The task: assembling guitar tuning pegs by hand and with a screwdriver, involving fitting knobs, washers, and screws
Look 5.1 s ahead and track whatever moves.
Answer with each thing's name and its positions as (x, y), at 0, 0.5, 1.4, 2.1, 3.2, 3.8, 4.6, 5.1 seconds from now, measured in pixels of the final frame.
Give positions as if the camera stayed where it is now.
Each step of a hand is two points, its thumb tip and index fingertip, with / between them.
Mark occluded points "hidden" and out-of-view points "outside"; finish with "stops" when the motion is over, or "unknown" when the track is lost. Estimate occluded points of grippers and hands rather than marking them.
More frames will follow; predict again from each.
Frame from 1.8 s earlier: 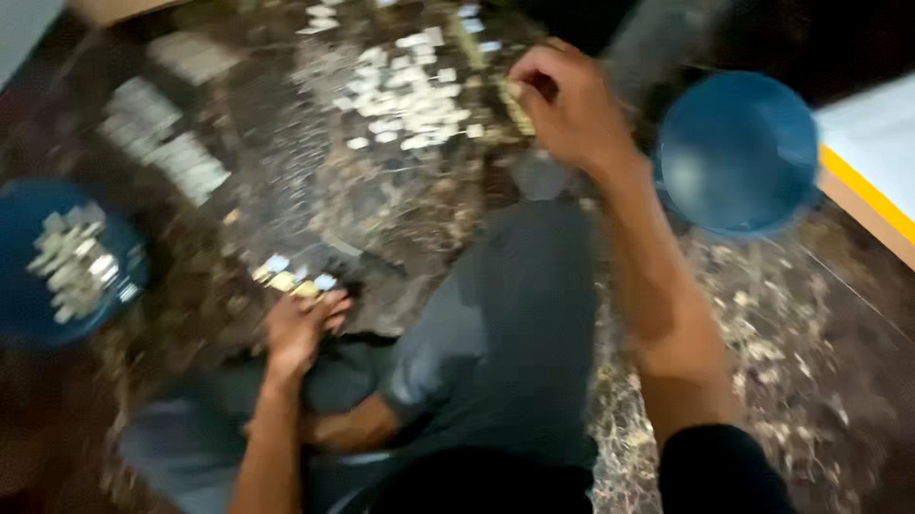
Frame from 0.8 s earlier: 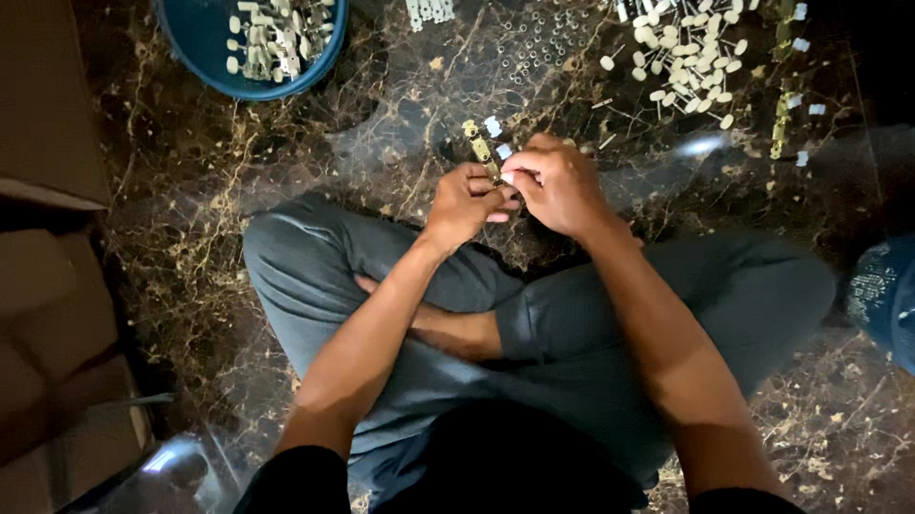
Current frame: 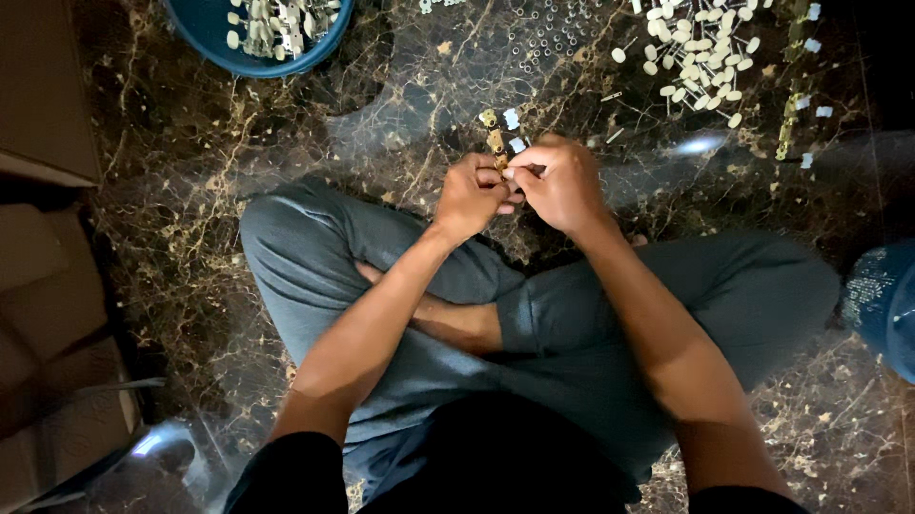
gold three-peg tuner assembly: (502, 144) (504, 144) (500, 141) (498, 139) (490, 133) stops
black-handled screwdriver: hidden hidden hidden hidden (544, 139) (529, 165) stops
left hand: (507, 187)/(500, 165) (516, 189)/(506, 173) (514, 186)/(505, 170) (516, 185)/(505, 170) (497, 168)/(482, 157) (488, 168)/(477, 154) (493, 165)/(478, 156) (486, 169)/(477, 156)
right hand: (514, 170)/(511, 167) (518, 174)/(512, 168) (513, 167)/(510, 166) (511, 168)/(505, 164) (549, 156)/(539, 136) (540, 184)/(518, 164) stops

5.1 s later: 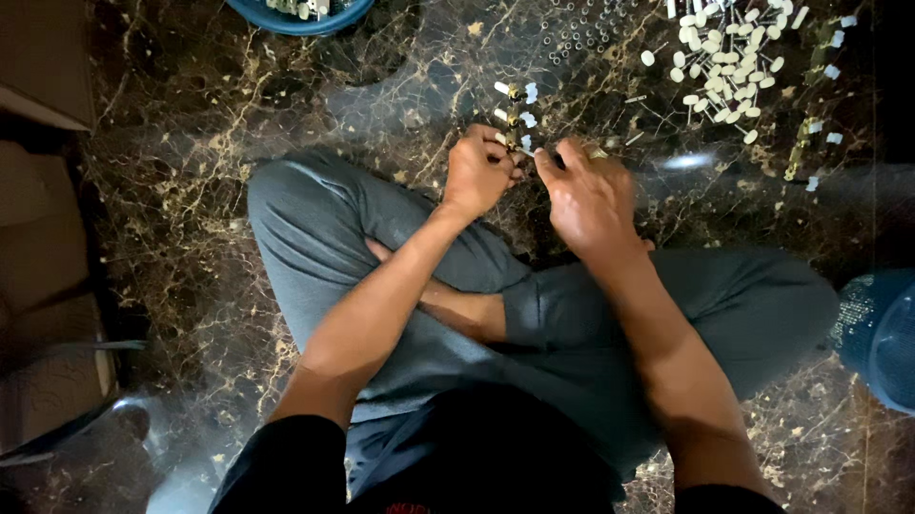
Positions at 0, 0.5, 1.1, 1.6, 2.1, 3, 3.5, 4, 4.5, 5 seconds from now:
left hand: (506, 157)/(498, 143) (504, 154)/(497, 138) (506, 154)/(496, 136) (502, 153)/(493, 132) (499, 152)/(490, 123) (495, 144)/(486, 114) (491, 143)/(483, 114) (497, 147)/(489, 119) (496, 145)/(487, 113) (493, 141)/(482, 110)
right hand: (557, 180)/(540, 157) (550, 183)/(540, 157) (552, 184)/(540, 160) (541, 181)/(542, 166) (542, 179)/(544, 161) (544, 166)/(532, 157) (533, 168)/(531, 155) (539, 162)/(525, 166) (548, 160)/(535, 159) (523, 181)/(540, 160)

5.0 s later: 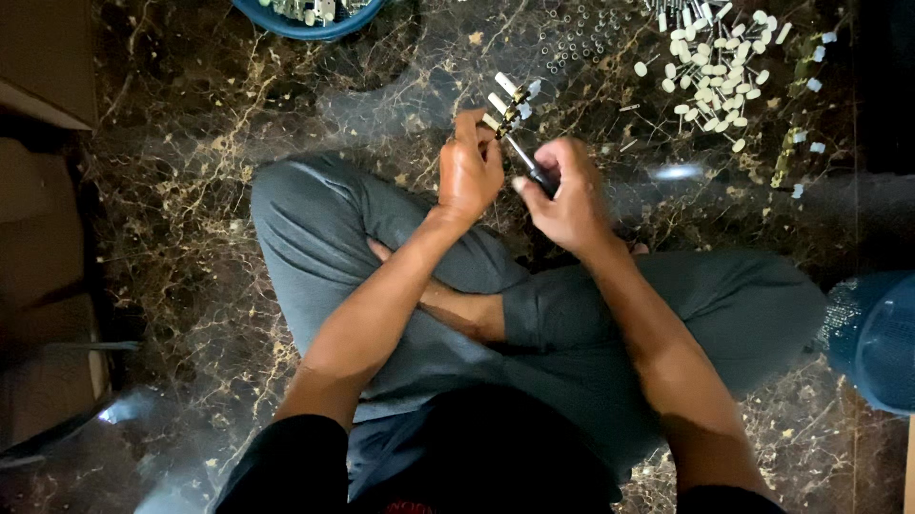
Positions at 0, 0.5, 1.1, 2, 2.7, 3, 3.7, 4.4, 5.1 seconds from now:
left hand: (492, 142)/(482, 112) (493, 147)/(487, 119) stops
right hand: (521, 179)/(539, 159) (528, 170)/(537, 162) (534, 169)/(532, 164) (539, 163)/(527, 175) (542, 160)/(529, 168) (530, 174)/(528, 160) (527, 175)/(533, 163) (518, 175)/(527, 155) (536, 160)/(527, 157)

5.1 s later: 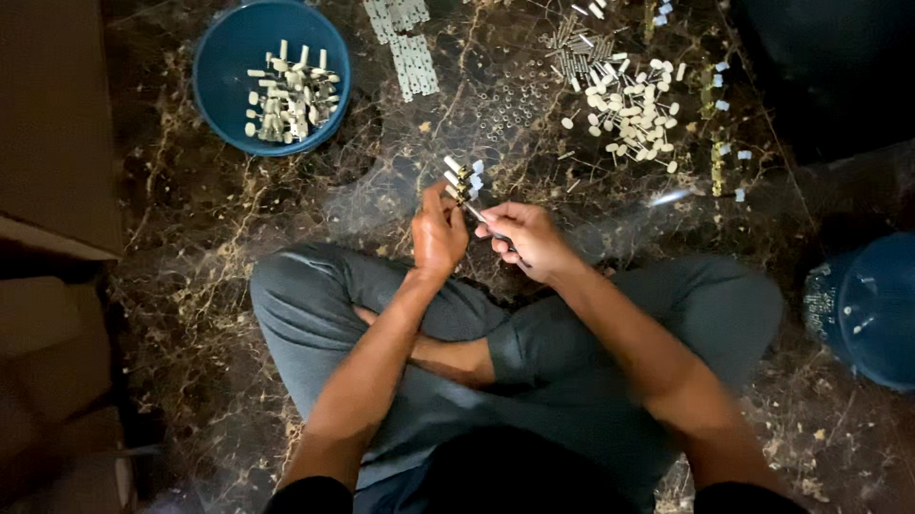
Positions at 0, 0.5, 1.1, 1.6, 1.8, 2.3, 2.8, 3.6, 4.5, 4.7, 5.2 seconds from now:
gold three-peg tuner assembly: (463, 181) (461, 180) (454, 176) (447, 171) (449, 173) (475, 189) (465, 185) (476, 201) stops
black-handled screwdriver: (495, 233) (487, 228) (490, 229) (499, 243) (509, 256) stops
left hand: (456, 216)/(448, 191) (453, 215)/(443, 188) (447, 211)/(440, 188) (466, 198)/(458, 192) (468, 201)/(461, 194) (478, 218)/(476, 203) (482, 219)/(482, 204) (495, 237)/(498, 222) (486, 213)/(486, 217) (485, 217)/(484, 216) (466, 200)/(470, 206)
right hand: (488, 217)/(481, 216) (480, 224)/(473, 218) (486, 229)/(480, 226) (495, 245)/(498, 243) (499, 217)/(503, 217) (496, 206)/(496, 226) (490, 205)/(493, 214) (497, 196)/(493, 197) (497, 201)/(493, 200) (495, 205)/(492, 196) (483, 215)/(484, 203)

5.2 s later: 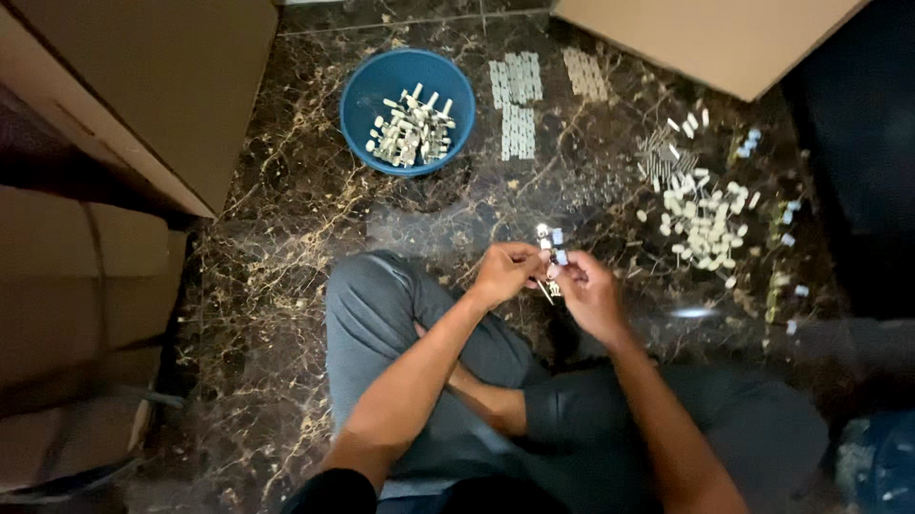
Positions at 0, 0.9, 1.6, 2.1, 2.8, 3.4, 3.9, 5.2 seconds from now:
gold three-peg tuner assembly: (550, 257) (386, 120) (472, 143) hidden hidden hidden hidden hidden
gold tuner base plate: (772, 298) (772, 298) (772, 298) (772, 298) (757, 298) (750, 305) (639, 286) (551, 264)
pearl tuning knob with shaft: (791, 327) (791, 327) (791, 327) (791, 327) (791, 327) (791, 327) (791, 327) (597, 260)
left hand: (546, 253)/(546, 259) (403, 148)/(400, 133) (471, 179)/(461, 152) (636, 338)/(643, 338) (723, 326)/(726, 331) (790, 311)/(774, 312) (646, 295)/(660, 298) (556, 272)/(563, 264)
right hand: (555, 271)/(557, 261) (407, 140)/(406, 140) (468, 160)/(457, 149) (850, 334)/(847, 326) (770, 322)/(768, 325) (782, 335)/(780, 339) (822, 346)/(824, 340) (608, 259)/(598, 246)

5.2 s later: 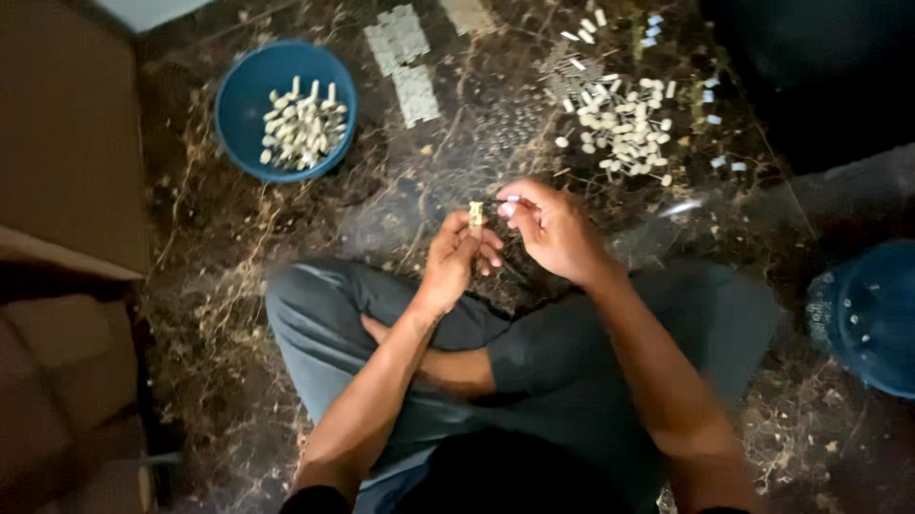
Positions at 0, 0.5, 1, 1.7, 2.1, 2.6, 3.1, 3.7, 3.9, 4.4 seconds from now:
gold tuner base plate: (475, 223) (453, 219) (474, 248) (460, 216) (468, 219) (468, 223) (457, 228) (461, 226) (459, 223) (453, 228)
pearl tuning knob with shaft: (506, 207) (480, 226) (483, 238) (482, 219) (477, 223) (474, 227) (465, 237) (464, 238) hidden hidden
left hand: (477, 230)/(481, 220) (446, 225)/(455, 219) (469, 251)/(454, 230) (447, 218)/(458, 220) (455, 228)/(465, 238) (456, 233)/(465, 243) (443, 229)/(462, 249) (439, 233)/(458, 250) (449, 247)/(459, 250) (438, 233)/(453, 249)
right hand: (512, 204)/(498, 194) (481, 225)/(475, 218) (483, 236)/(476, 226) (479, 219)/(476, 208) (474, 223)/(474, 218) (469, 228)/(465, 227) (463, 239)/(457, 240) (467, 233)/(459, 233) (464, 236)/(453, 235) (457, 241)/(440, 246)

